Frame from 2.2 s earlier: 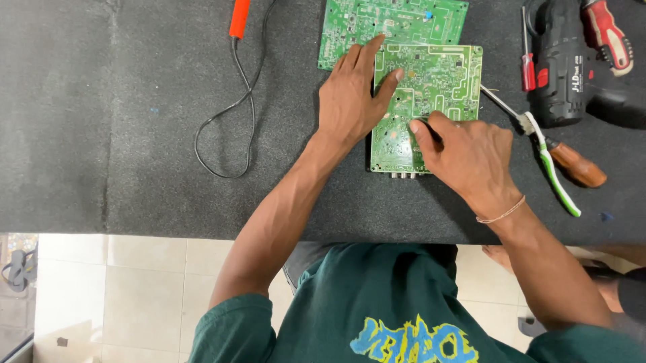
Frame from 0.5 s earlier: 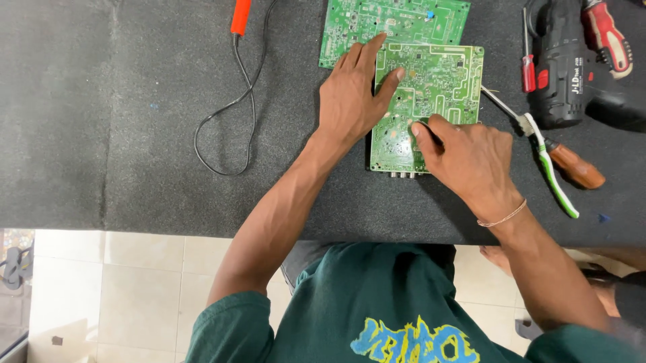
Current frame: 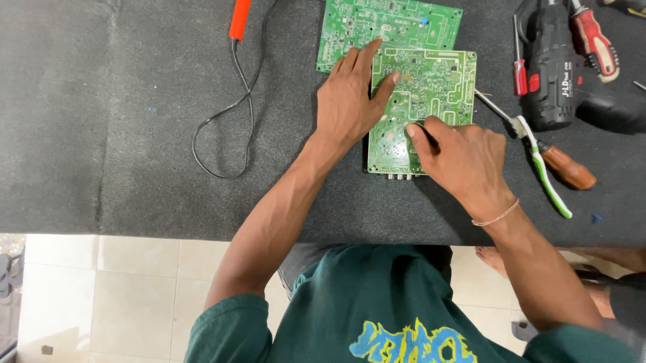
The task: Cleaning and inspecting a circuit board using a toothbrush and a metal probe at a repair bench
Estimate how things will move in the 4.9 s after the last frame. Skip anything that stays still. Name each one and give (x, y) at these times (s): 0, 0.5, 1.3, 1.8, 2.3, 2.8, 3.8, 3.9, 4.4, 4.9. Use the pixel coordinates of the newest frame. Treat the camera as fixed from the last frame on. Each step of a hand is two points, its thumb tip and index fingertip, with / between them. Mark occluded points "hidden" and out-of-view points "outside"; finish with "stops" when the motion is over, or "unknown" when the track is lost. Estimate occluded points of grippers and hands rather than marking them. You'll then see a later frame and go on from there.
small dark metal probe: (426, 132) (428, 132) (426, 132) (427, 131) (429, 132) (426, 134) (420, 127) (420, 126) (438, 137) (430, 141)
right hand: (413, 128)/(434, 137) (413, 128)/(434, 138) (413, 128)/(435, 139) (412, 128)/(434, 139) (413, 129)/(435, 141) (412, 129)/(435, 144) (417, 132)/(435, 141) (423, 135)/(437, 143) (432, 144)/(413, 130) (419, 135)/(409, 130)

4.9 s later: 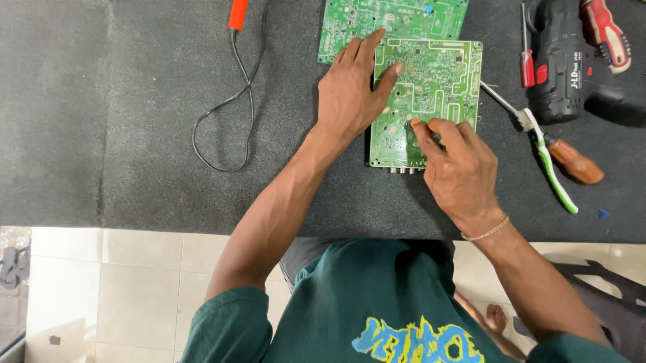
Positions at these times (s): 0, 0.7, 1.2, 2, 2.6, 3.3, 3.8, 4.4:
right hand: (423, 130)/(412, 124) (417, 126)/(421, 132) (418, 124)/(424, 132) (419, 122)/(423, 130) (420, 123)/(423, 131) (420, 125)/(423, 133) (422, 125)/(422, 130) (417, 126)/(426, 137)

